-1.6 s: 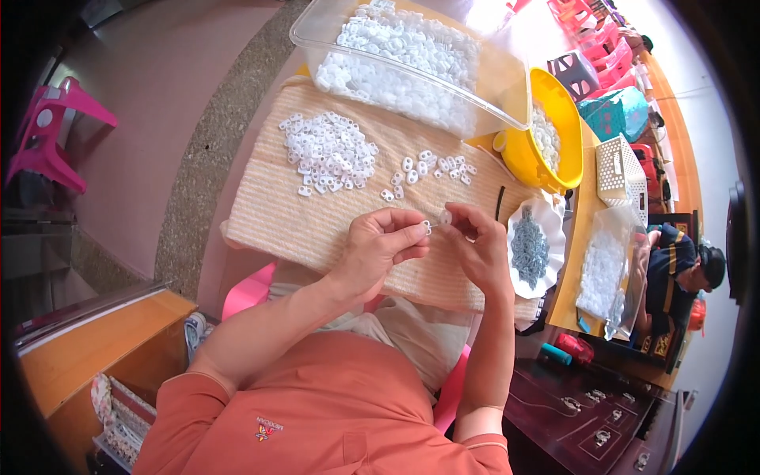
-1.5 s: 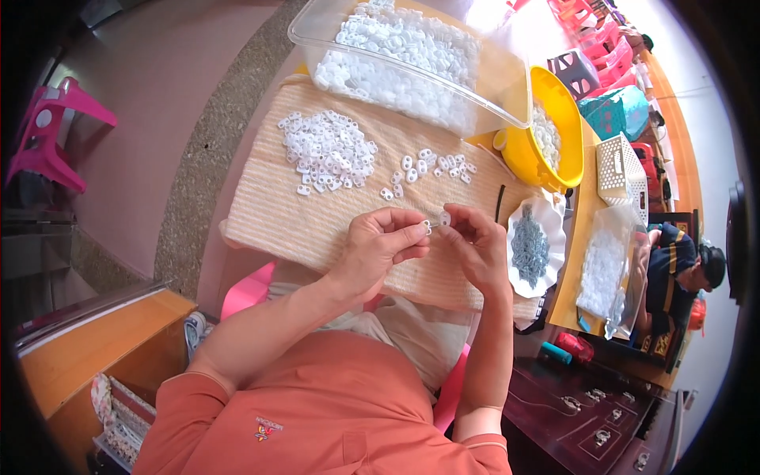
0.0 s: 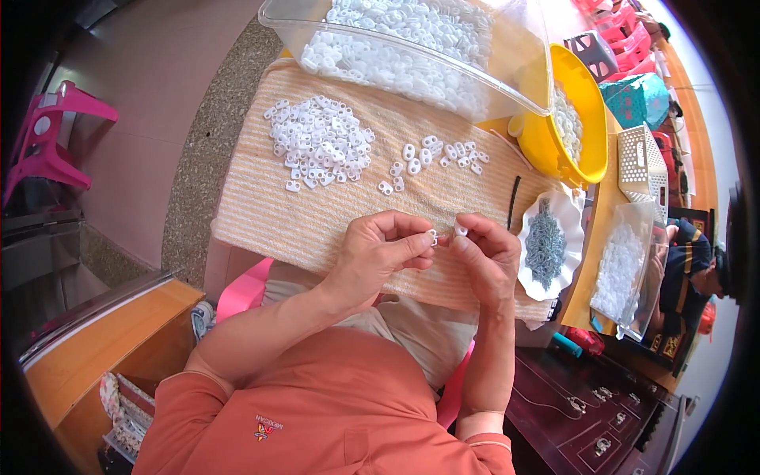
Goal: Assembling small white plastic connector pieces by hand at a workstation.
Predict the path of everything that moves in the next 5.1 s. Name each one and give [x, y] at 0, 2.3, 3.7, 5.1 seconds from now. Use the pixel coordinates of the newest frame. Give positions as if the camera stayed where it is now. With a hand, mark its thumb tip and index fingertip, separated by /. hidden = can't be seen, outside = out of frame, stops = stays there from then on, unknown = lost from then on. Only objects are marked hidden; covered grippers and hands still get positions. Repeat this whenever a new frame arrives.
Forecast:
small white plastic connector insert: [432, 237] [434, 240] [436, 243] [441, 257]
white oval two-hole connector shell: [461, 230] [452, 237] [446, 241] [446, 257]
left hand: [425, 236]/[429, 228] [428, 239]/[431, 231] [430, 244]/[432, 233] [436, 259]/[432, 259]
right hand: [457, 241]/[458, 218] [448, 245]/[452, 224] [441, 252]/[443, 228] [429, 274]/[436, 245]

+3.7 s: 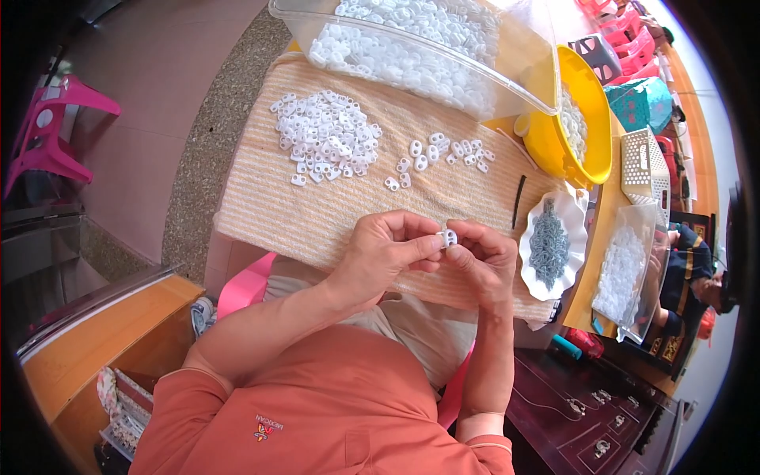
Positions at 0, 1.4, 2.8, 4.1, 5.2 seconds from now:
left hand: [436, 240]/[438, 230] [443, 256]/[438, 256] [445, 242]/[444, 242] [445, 248]/[450, 241] [447, 258]/[446, 249]
right hand: [447, 250]/[449, 225] [435, 270]/[443, 241] [456, 168]/[458, 158] [461, 244]/[449, 251] [516, 270]/[531, 261]

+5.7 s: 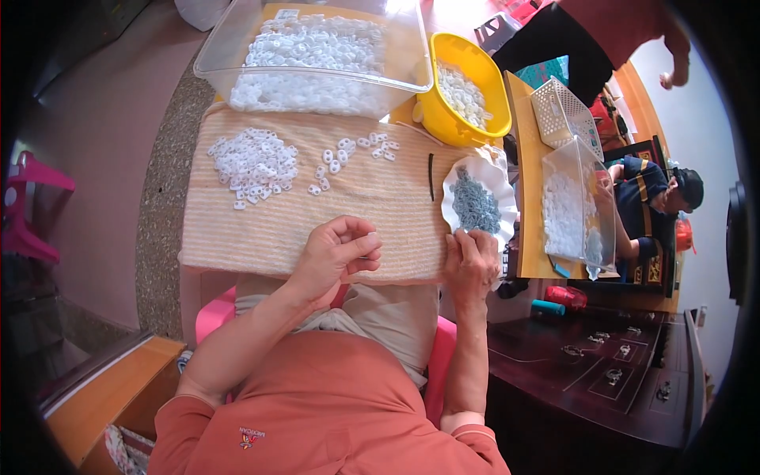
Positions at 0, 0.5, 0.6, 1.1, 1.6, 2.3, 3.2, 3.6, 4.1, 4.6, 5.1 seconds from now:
left hand: [373, 237]/[372, 232] [373, 237]/[372, 232] [373, 237]/[372, 232] [374, 239]/[373, 233] [377, 242]/[379, 233] [355, 215]/[356, 209] [364, 227]/[370, 215] [364, 227]/[369, 217] [364, 229]/[369, 219] [366, 232]/[370, 223] [360, 223]/[363, 214]
right hand: [453, 239]/[460, 234] [461, 237]/[465, 231] [462, 236]/[466, 231] [470, 233]/[474, 228] [445, 234]/[447, 226] [413, 231]/[414, 226] [382, 226]/[377, 221] [384, 226]/[380, 222] [381, 228]/[379, 225] [379, 227]/[374, 226] [388, 255]/[375, 242]

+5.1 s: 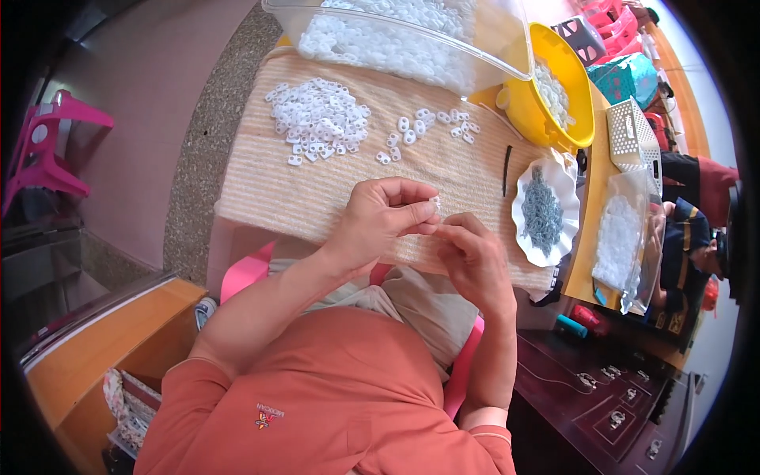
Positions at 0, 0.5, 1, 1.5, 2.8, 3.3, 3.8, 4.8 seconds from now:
small white plastic connector insert: [435, 203] [433, 201] [432, 199] [430, 197] [433, 204] [438, 205] [426, 191] [427, 190]
right hand: [448, 244]/[439, 228] [437, 233]/[438, 226] [438, 235]/[439, 228] [444, 234]/[447, 234] [502, 217]/[506, 207] [447, 212]/[444, 206] [520, 239]/[530, 230] [513, 237]/[529, 227]

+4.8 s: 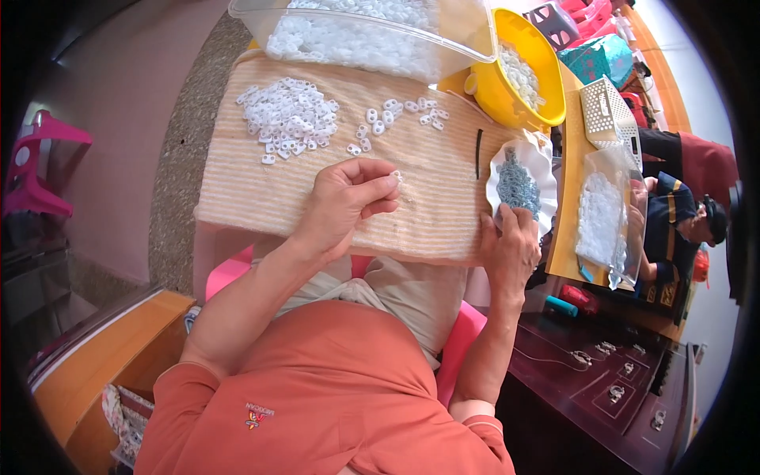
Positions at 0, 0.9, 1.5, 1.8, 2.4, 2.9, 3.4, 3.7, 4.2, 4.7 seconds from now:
small white plastic connector insert: [397, 178] [398, 178] [396, 181] [396, 180] [397, 183] [407, 192] [411, 200] stops
tiny metal spring: hidden hidden hidden hidden hidden [457, 223] [418, 200] [418, 201] [415, 204] hidden
left hand: [391, 179]/[392, 172] [392, 180]/[394, 171] [392, 182]/[393, 177] [392, 183]/[392, 176] [393, 185]/[393, 178] [401, 191]/[404, 185] [405, 201]/[410, 190] [406, 201]/[410, 191] [405, 203]/[409, 194] [406, 207]/[409, 200]
right hand: [490, 219]/[504, 208] [396, 252]/[403, 237] [497, 229]/[507, 219] [495, 227]/[500, 218] [500, 226]/[504, 221] [470, 217]/[470, 210] [425, 201]/[417, 195] [427, 204]/[419, 197] [420, 205]/[414, 203] [418, 209]/[413, 209]

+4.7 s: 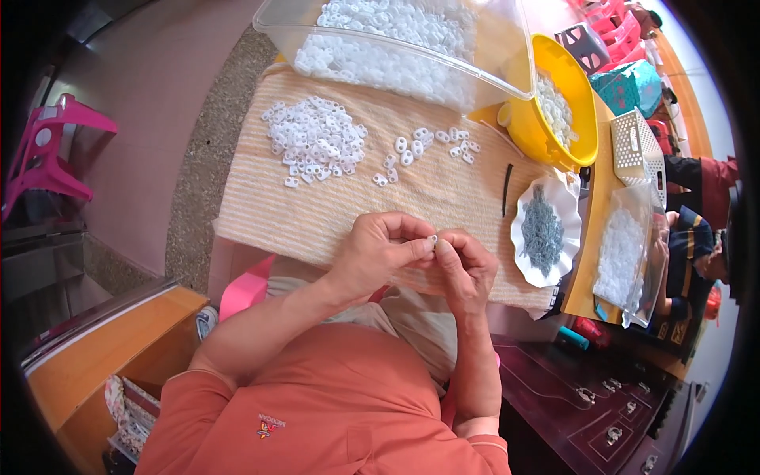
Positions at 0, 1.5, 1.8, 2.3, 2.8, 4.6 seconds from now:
small white plastic connector insert: [432, 241] [438, 239] [436, 236] [425, 214] [422, 212] hidden
tiny metal spring: hidden [446, 240] [448, 235] [434, 213] [432, 210] hidden
left hand: [428, 243]/[432, 235] [433, 243]/[437, 233] [432, 239]/[436, 229] [415, 216]/[420, 206] [414, 215]/[417, 204] unknown
right hand: [441, 244]/[435, 243] [448, 240]/[443, 233] [457, 236]/[452, 227] [428, 168]/[432, 149] [427, 167]/[432, 150] [450, 220]/[450, 203]

